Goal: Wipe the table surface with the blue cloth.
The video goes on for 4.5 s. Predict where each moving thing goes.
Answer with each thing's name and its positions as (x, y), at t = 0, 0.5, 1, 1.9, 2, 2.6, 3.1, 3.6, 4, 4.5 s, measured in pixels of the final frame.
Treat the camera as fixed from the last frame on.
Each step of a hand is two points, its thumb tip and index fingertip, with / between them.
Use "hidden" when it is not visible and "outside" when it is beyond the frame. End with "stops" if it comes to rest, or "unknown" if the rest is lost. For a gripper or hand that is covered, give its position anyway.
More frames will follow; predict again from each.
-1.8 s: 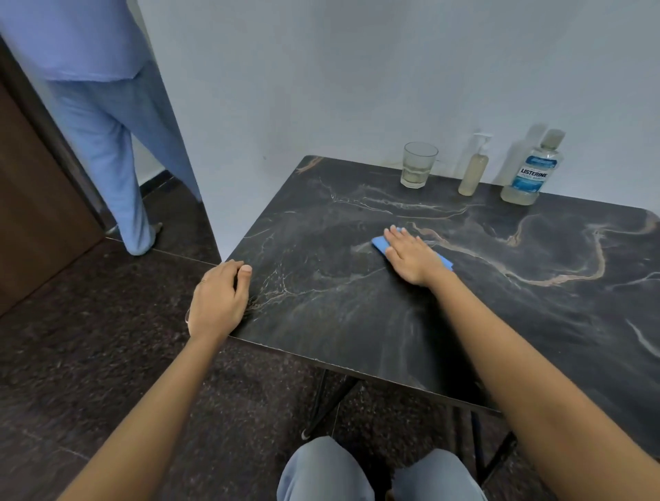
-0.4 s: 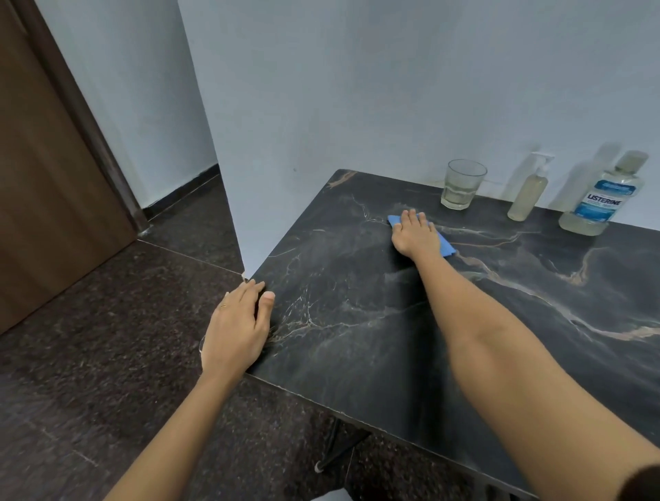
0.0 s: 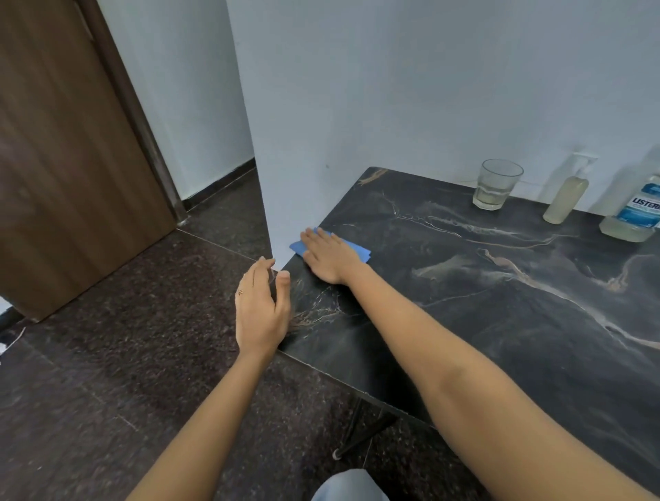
blue cloth: (330, 251) (308, 318) (374, 383) outside outside (594, 387) outside outside (537, 292) (607, 419)
left hand: (280, 270)/(273, 262) (235, 289)/(242, 281) (310, 316)/(302, 305) (524, 372)/(501, 338) (530, 375)/(507, 342) (504, 358)/(480, 335) (511, 366)/(488, 340) (469, 322)/(448, 293) (444, 299)/(421, 282) (422, 287)/(407, 282)
right hand: (306, 252)/(304, 234) (275, 330)/(263, 304) (351, 394)/(330, 356) outside outside (558, 368)/(558, 336) outside outside (505, 283)/(507, 262) (569, 409)/(544, 364)

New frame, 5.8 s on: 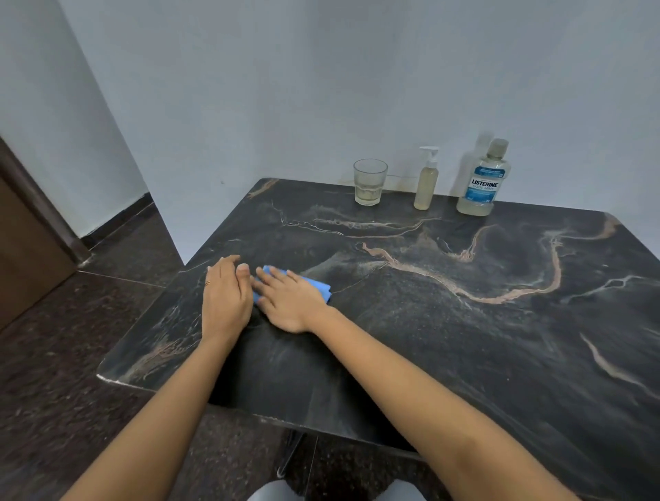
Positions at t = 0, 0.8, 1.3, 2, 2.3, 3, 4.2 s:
blue cloth: (292, 286) (457, 261) (290, 224) (249, 308) (388, 276) (233, 286) (427, 410)
left hand: (240, 267)/(239, 263) (212, 276)/(212, 282) (195, 265)/(208, 281) (174, 268)/(184, 271) (150, 291)/(166, 312) (84, 321)/(110, 308) (315, 339)/(306, 328)
right hand: (264, 299)/(256, 278) (429, 244)/(443, 233) (269, 219)/(277, 206) (232, 323)/(215, 303) (360, 275)/(358, 255) (199, 290)/(201, 268) (402, 409)/(386, 368)

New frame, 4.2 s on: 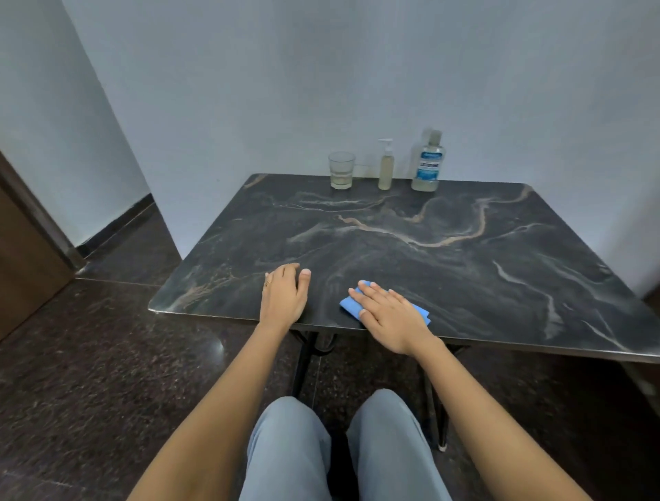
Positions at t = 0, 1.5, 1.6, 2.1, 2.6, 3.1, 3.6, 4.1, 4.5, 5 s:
blue cloth: (385, 307) (392, 300) (412, 306) (542, 256) (371, 211) (313, 263) (359, 229) (254, 254) (228, 287) (250, 314)
left hand: (306, 270)/(299, 269) (333, 253)/(337, 258) (336, 251)/(336, 256) (301, 238)/(302, 246) (298, 233)/(295, 233) (268, 229)/(269, 227) (238, 240)/(240, 243) (198, 252)/(208, 257) (166, 263)/(175, 267) (193, 251)/(206, 261)
right hand: (368, 307)/(357, 286) (372, 301)/(362, 280) (397, 304)/(387, 281) (519, 243)/(522, 232) (352, 207)/(355, 199) (291, 270)/(280, 255) (336, 224)/(337, 213) (234, 254)/(232, 240) (195, 308)/(191, 278) (248, 313)/(222, 308)

